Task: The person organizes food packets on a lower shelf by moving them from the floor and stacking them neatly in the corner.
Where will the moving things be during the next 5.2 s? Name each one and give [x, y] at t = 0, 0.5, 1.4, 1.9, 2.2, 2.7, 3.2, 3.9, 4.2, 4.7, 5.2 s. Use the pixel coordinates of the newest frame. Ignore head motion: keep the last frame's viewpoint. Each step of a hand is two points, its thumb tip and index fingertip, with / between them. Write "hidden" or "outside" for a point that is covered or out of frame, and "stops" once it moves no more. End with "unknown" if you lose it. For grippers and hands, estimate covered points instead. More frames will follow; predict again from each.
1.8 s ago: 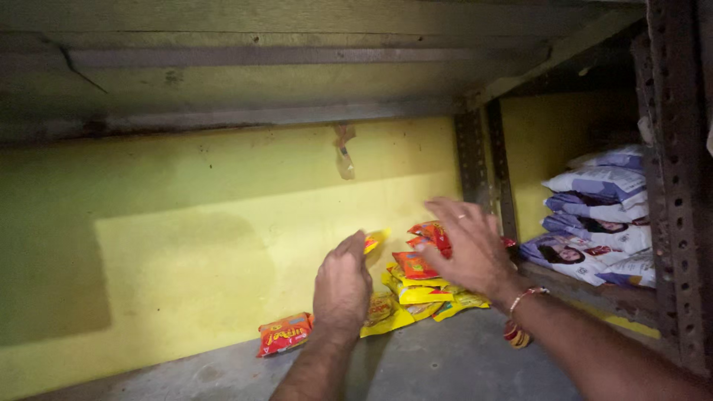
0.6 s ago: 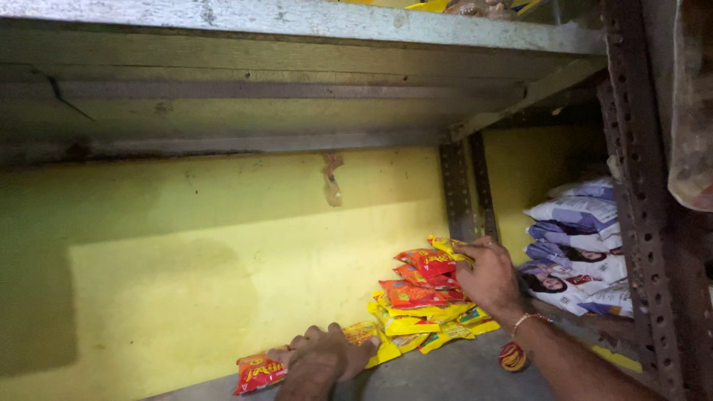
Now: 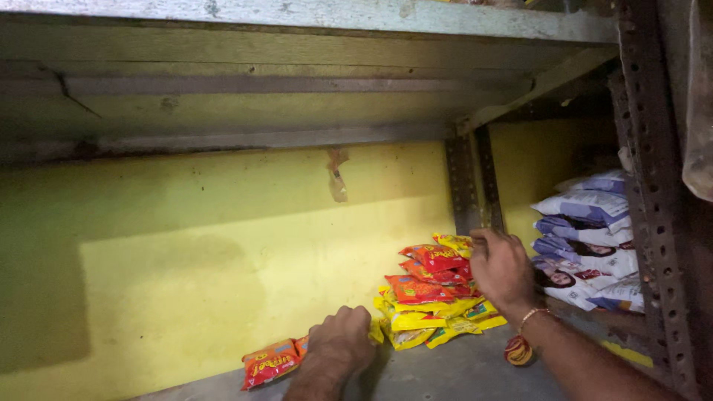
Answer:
yellow noodle packet: [455, 244] [450, 249] [438, 250] stops
yellow noodle packet: [375, 331] [371, 325] [372, 323] [368, 317] [378, 330] [386, 350] stops
red-orange Yippee noodle packet: [302, 346] [302, 346] [302, 346] [302, 346] [302, 346] [319, 328] [338, 307] [377, 335] [375, 326] [380, 328] [381, 341]
red-orange Yippee noodle packet: [270, 364] [270, 364] [270, 364] [270, 364] [270, 364] [270, 364] [270, 364] [270, 364] [270, 364] [270, 364] [256, 378]
left hand: [370, 340]/[363, 325] [364, 339]/[358, 320] [366, 337]/[362, 319] [363, 329]/[355, 312] [373, 335]/[368, 329] [357, 350]/[331, 339] [322, 295]/[315, 288] [379, 325]/[364, 331] [382, 366]/[353, 314] [366, 314]/[336, 304] [337, 343]/[295, 334]
right hand: [479, 245]/[476, 233] [467, 257]/[471, 247] [450, 263]/[453, 251] [447, 258]/[466, 238] [448, 252]/[466, 238] [448, 255]/[460, 246] [442, 253]/[453, 245] [441, 258]/[452, 249] stops

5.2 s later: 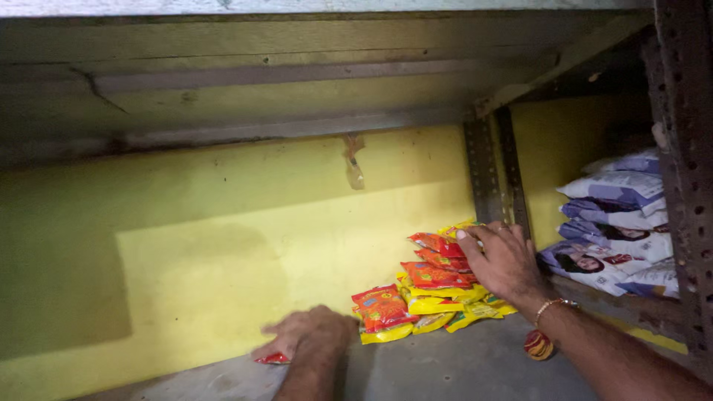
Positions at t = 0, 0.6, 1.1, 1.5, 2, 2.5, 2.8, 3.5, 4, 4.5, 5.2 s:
red-orange Yippee noodle packet: [274, 355] [360, 272] [378, 289] [384, 288] [389, 291] [391, 291] [385, 293] hidden hidden hidden hidden
left hand: [353, 323]/[313, 315] [367, 276]/[348, 281] [376, 296]/[356, 273] [380, 303]/[364, 282] [396, 306]/[389, 274] [383, 298]/[388, 289] [383, 291]/[369, 282] [407, 310]/[391, 299] outside unknown
right hand: [461, 238]/[469, 232] [455, 234]/[462, 229] [454, 234]/[461, 231] [454, 234]/[463, 231] [453, 236]/[462, 232] [454, 237]/[463, 233] [456, 236]/[465, 234] [446, 300]/[447, 274] outside outside outside

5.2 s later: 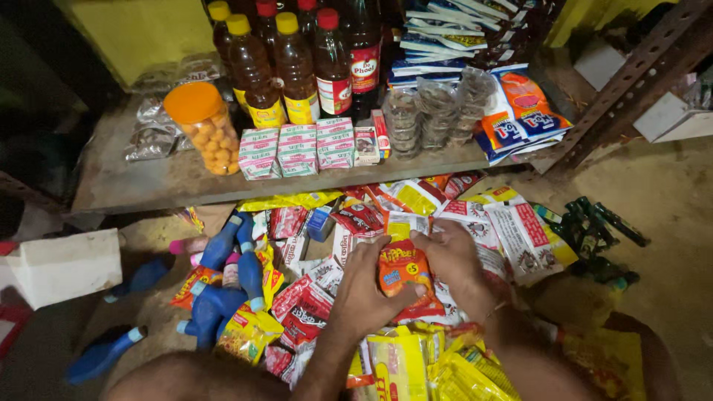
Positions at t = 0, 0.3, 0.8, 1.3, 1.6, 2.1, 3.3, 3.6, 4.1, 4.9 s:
red-orange Yippee noodle packet: [404, 275] [379, 277] [358, 252] [337, 228] hidden hidden hidden hidden hidden hidden
Yippee packet with white and yellow back: [403, 227] [402, 235] [357, 271] [326, 265] [323, 257] hidden hidden hidden hidden [305, 268]
red-orange Yippee noodle packet: [414, 197] [414, 197] [414, 197] [390, 195] [392, 201] [329, 258] [336, 264] [335, 267] [336, 254] [337, 234]
red-orange Yippee noodle packet: hidden hidden hidden hidden hidden hidden [384, 218] [376, 235] [338, 243] [378, 251]
left hand: [414, 282]/[380, 232] [370, 260]/[346, 231] [340, 246]/[333, 233] [314, 246]/[324, 234] [327, 255]/[327, 238] [316, 245]/[331, 233] [329, 249]/[327, 232] [331, 246]/[332, 232] [308, 248]/[332, 233] [330, 257]/[332, 234]
right hand: [415, 233]/[430, 226] [422, 236]/[419, 234] [379, 256]/[384, 250] [393, 218]/[403, 186] [397, 217]/[409, 194] [364, 256]/[367, 250] [395, 221]/[384, 219] [404, 221]/[380, 218] [365, 246]/[371, 219] [389, 241]/[377, 234]

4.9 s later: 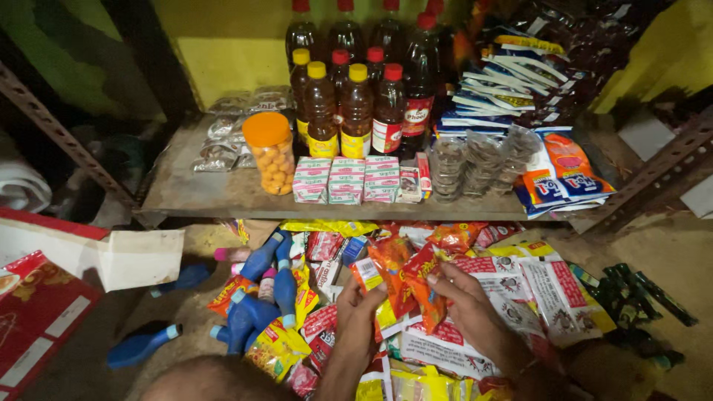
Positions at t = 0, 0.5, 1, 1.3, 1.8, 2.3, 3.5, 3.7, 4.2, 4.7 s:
red-orange Yippee noodle packet: hidden hidden hidden hidden [433, 220] outside outside outside outside outside
Yippee packet with white and yellow back: [377, 292] [387, 299] [388, 286] [377, 295] [392, 253] [476, 21] outside outside outside outside
red-orange Yippee noodle packet: [390, 265] [417, 279] [427, 273] [411, 270] [427, 323] hidden hidden hidden hidden hidden
red-orange Yippee noodle packet: [427, 287] [438, 294] [446, 289] [438, 301] [465, 348] hidden hidden hidden hidden hidden
left hand: [381, 286]/[383, 264] [402, 297]/[394, 275] [392, 301]/[388, 274] [380, 294]/[380, 278] [383, 243]/[392, 231] [494, 12]/outside outside outside outside outside
right hand: [436, 279]/[423, 271] [456, 266]/[429, 268] [466, 264]/[435, 259] [449, 284]/[432, 269] [425, 263]/[413, 252] [528, 71]/[514, 50] outside outside outside outside

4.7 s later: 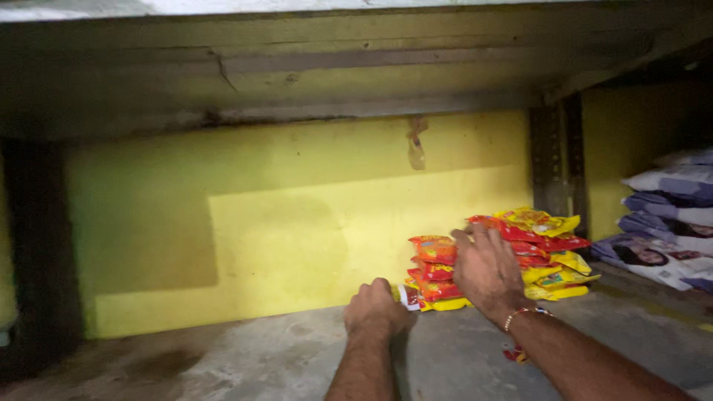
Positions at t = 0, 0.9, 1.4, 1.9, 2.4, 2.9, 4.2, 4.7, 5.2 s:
Yippee packet with white and yellow back: [405, 296] [409, 300] [397, 266] [436, 220] [467, 238] [457, 245] [484, 262] hidden hidden
left hand: [413, 314]/[386, 293] [408, 314]/[385, 296] [378, 269]/[372, 258] [419, 262]/[393, 235] [475, 323]/[449, 264] [470, 316]/[437, 264] outside outside outside
right hand: [462, 256]/[457, 233] [432, 275]/[442, 243] [416, 295]/[414, 255] [451, 233]/[449, 214] [487, 243]/[477, 221] [470, 268]/[479, 235] outside outside outside

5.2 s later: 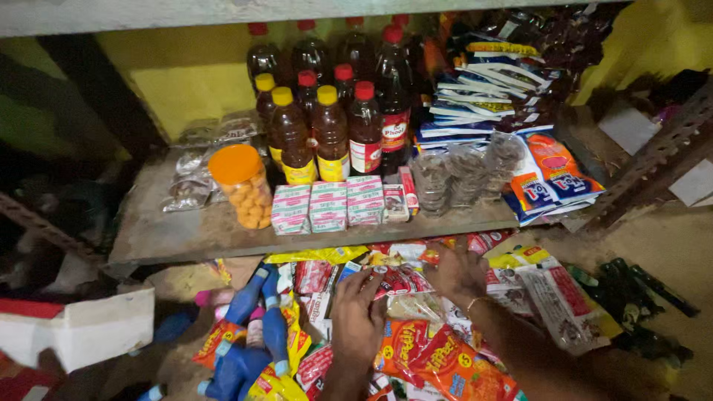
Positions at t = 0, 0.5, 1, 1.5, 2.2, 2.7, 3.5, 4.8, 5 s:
red-orange Yippee noodle packet: [405, 346] [405, 346] [405, 346] [384, 356] [403, 289] [368, 318] [372, 320] [346, 285] [355, 288]
red-orange Yippee noodle packet: [459, 366] [459, 366] [459, 366] [459, 366] [459, 366] [459, 366] [422, 305] [379, 310] [405, 293]
red-orange Yippee noodle packet: [435, 255] [409, 290] [377, 332] [338, 326] [350, 312] [333, 316] [339, 317] [328, 292] [334, 288]
left hand: [377, 302]/[378, 274] [368, 304]/[371, 296] [325, 303]/[362, 289] [315, 309]/[332, 288] [355, 305]/[342, 286] [367, 315]/[346, 286] [370, 314]/[349, 282] [353, 314]/[346, 286] [356, 313]/[340, 287]
right hand: [425, 269]/[431, 244] [435, 303]/[424, 288] [386, 334]/[384, 300] [381, 385]/[384, 335] [425, 281]/[430, 275] [402, 345]/[402, 315] [431, 284]/[434, 274] [393, 327]/[392, 308] [432, 293]/[415, 284]

